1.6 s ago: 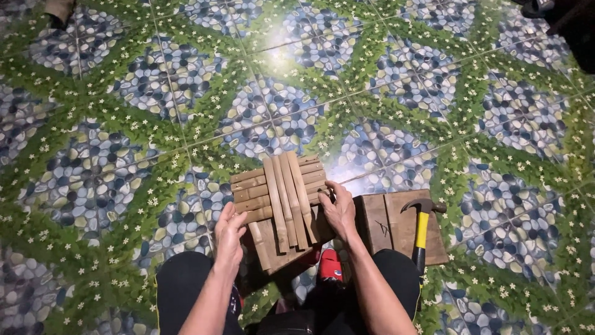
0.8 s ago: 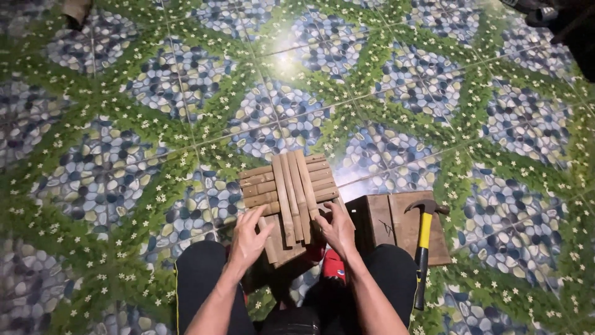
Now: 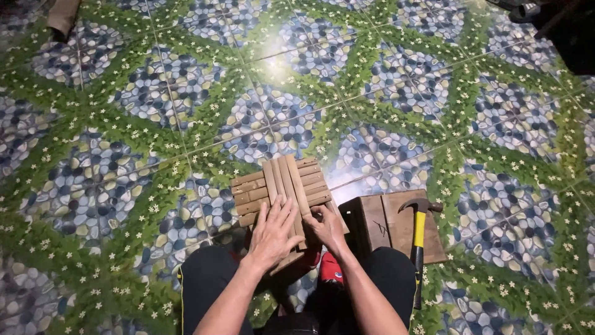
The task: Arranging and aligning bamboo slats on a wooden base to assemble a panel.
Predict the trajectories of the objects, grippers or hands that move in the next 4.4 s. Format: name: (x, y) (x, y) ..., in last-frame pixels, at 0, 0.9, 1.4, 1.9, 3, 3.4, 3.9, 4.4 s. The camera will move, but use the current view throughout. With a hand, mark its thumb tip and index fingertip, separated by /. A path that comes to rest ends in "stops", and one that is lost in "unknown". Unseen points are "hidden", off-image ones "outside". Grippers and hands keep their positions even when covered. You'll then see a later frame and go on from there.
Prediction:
bamboo slat: (301, 197) (302, 195) (311, 189) (308, 193) stops
left hand: (306, 238)/(297, 208) (305, 242)/(298, 211) (304, 241)/(296, 209) (300, 240)/(293, 209) (288, 235)/(288, 211) stops
right hand: (305, 217)/(310, 210) (309, 217)/(310, 215) (314, 216)/(318, 206) (310, 212)/(318, 204) (296, 232)/(295, 216) (294, 232)/(292, 216) (301, 224)/(300, 212) (302, 223)/(302, 209)

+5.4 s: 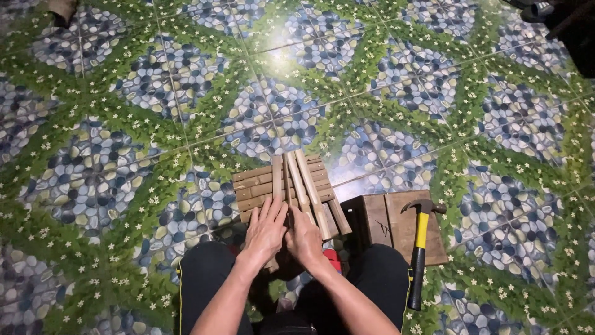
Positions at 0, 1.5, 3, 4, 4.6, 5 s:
bamboo slat: (313, 194) (312, 191) (308, 192) (302, 195) stops
left hand: (284, 229)/(285, 207) (279, 228)/(274, 197) (280, 223)/(267, 199) stops
right hand: (291, 232)/(290, 207) (306, 210)/(309, 206) (311, 217)/(314, 199) (301, 220)/(298, 198) (298, 219)/(303, 187) (302, 215)/(303, 186)

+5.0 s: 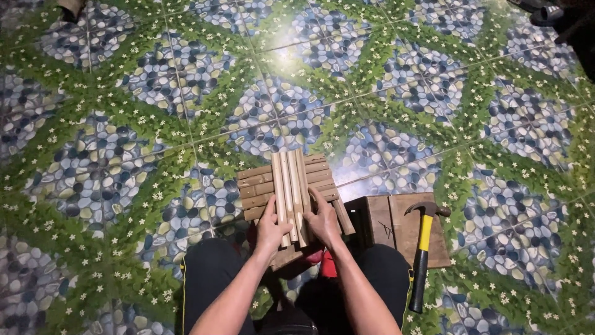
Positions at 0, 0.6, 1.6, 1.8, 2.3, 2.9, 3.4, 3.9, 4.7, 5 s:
bamboo slat: (305, 193) (305, 193) (304, 193) (305, 193) (302, 193) (300, 193) (300, 193) (299, 193) (314, 183) (311, 182)
left hand: (290, 226)/(272, 194) (288, 224)/(272, 196) (283, 225)/(266, 209) (287, 228)/(266, 206) (292, 226)/(280, 216) (299, 230)/(291, 220) (302, 231)/(291, 219) (297, 229)/(287, 218) stops
right hand: (306, 214)/(308, 185) (311, 213)/(308, 191) (306, 213)/(310, 191) (304, 215)/(305, 191) (306, 216)/(306, 192) (304, 216)/(302, 194) (303, 214)/(304, 196) (300, 208)/(301, 205) (313, 204)/(313, 195) (314, 211)/(319, 192)

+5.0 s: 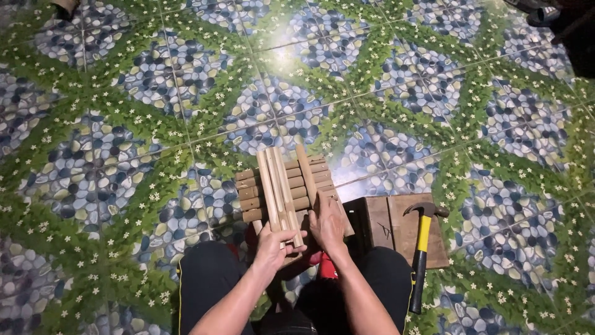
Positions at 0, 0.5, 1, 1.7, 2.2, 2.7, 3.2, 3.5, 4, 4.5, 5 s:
bamboo slat: (271, 197) (263, 192) (268, 191) (254, 186) (255, 188) (254, 190) (260, 189) (290, 190) (251, 186) (257, 189) (279, 188)
bamboo slat: (279, 195) (273, 191) (278, 190) (263, 183) (265, 185) (263, 186) (269, 187) (299, 188) (298, 190) stops
bamboo slat: (288, 195) (282, 191) (287, 191) (300, 189) (296, 189) (291, 194) (287, 194) stops
bamboo slat: (310, 182) (295, 189) (291, 194) (291, 194) (286, 192) (278, 198) stops
left hand: (296, 233)/(288, 217) (292, 229)/(281, 214) (294, 231)/(284, 218) (281, 218)/(272, 215) (278, 213)/(273, 216) (276, 213)/(270, 215) (282, 215)/(276, 215) (298, 227)/(296, 226) (265, 207)/(270, 206) (254, 206)/(269, 204) (273, 211)/(285, 220)
right hand: (313, 212)/(318, 193) (297, 217)/(300, 200) (286, 210)/(287, 219) (306, 211)/(307, 196) (303, 207)/(305, 194) (297, 211)/(298, 194) (293, 204)/(297, 198) (288, 210)/(290, 220) (302, 209)/(304, 193) (298, 207)/(297, 194) (289, 205)/(289, 200)

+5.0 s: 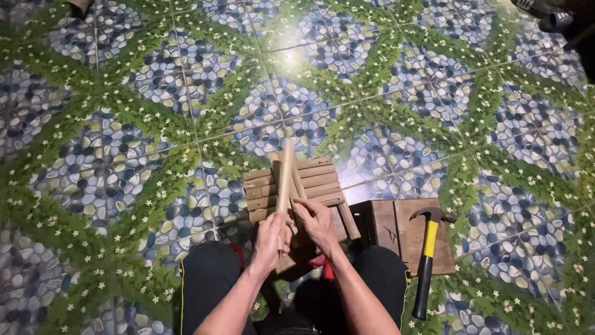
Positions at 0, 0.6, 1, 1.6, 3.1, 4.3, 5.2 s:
bamboo slat: (284, 188) (306, 189) (306, 191) (302, 193) (299, 220) (303, 216) (297, 213)
bamboo slat: (299, 191) (299, 191) (299, 191) (296, 193) (226, 182) (251, 179) (225, 192)
bamboo slat: (293, 195) (293, 195) (293, 195) (291, 198) (215, 180) (237, 175) (210, 189)
bamboo slat: (282, 199) (282, 199) (281, 199) (282, 198) (207, 181) (234, 176) (206, 192)
left hand: (278, 211)/(291, 220) (283, 215)/(288, 215) (280, 217)/(270, 213) (293, 219)/(280, 209) (244, 208)/(235, 206) (250, 202)/(249, 210) (233, 203)/(229, 209)
right hand: (295, 205)/(295, 200) (314, 206)/(313, 187) (311, 203)/(307, 189) (303, 210)/(304, 194) (305, 220)/(307, 221) (305, 218)/(301, 223) (347, 241)/(357, 229)

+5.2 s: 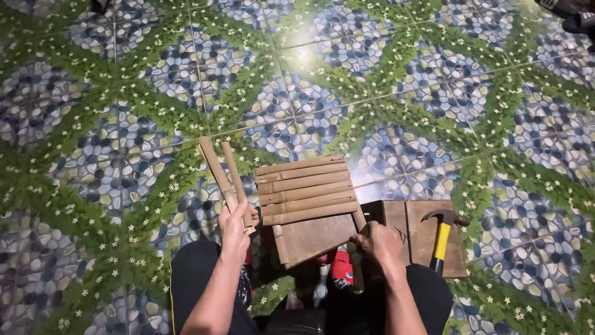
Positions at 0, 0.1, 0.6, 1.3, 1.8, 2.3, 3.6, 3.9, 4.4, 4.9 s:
bamboo slat: (238, 186) (239, 186) (242, 183) (238, 180) (236, 180) (237, 179) (243, 184) (243, 184) (237, 175) (319, 204)
bamboo slat: (224, 182) (225, 182) (226, 180) (221, 177) (220, 178) (221, 177) (227, 182) (228, 181) (220, 171) (308, 191)
bamboo slat: (220, 185) (221, 185) (222, 183) hidden hidden hidden hidden hidden (216, 173) hidden
left hand: (245, 198)/(241, 204) (247, 197)/(244, 203) (250, 194)/(245, 200) (246, 190)/(241, 197) (243, 192)/(238, 197) (244, 192)/(238, 197) (249, 195)/(245, 201) (250, 195)/(245, 202) (247, 196)/(250, 207) (298, 232)/(300, 224)
right hand: (357, 241)/(367, 229) (356, 242)/(368, 232) (357, 233)/(367, 233) (351, 220)/(364, 223) (308, 225)/(312, 230) (355, 209)/(359, 210) (346, 211)/(355, 202) (345, 212)/(355, 202) (350, 197)/(358, 189) (318, 210)/(317, 217)

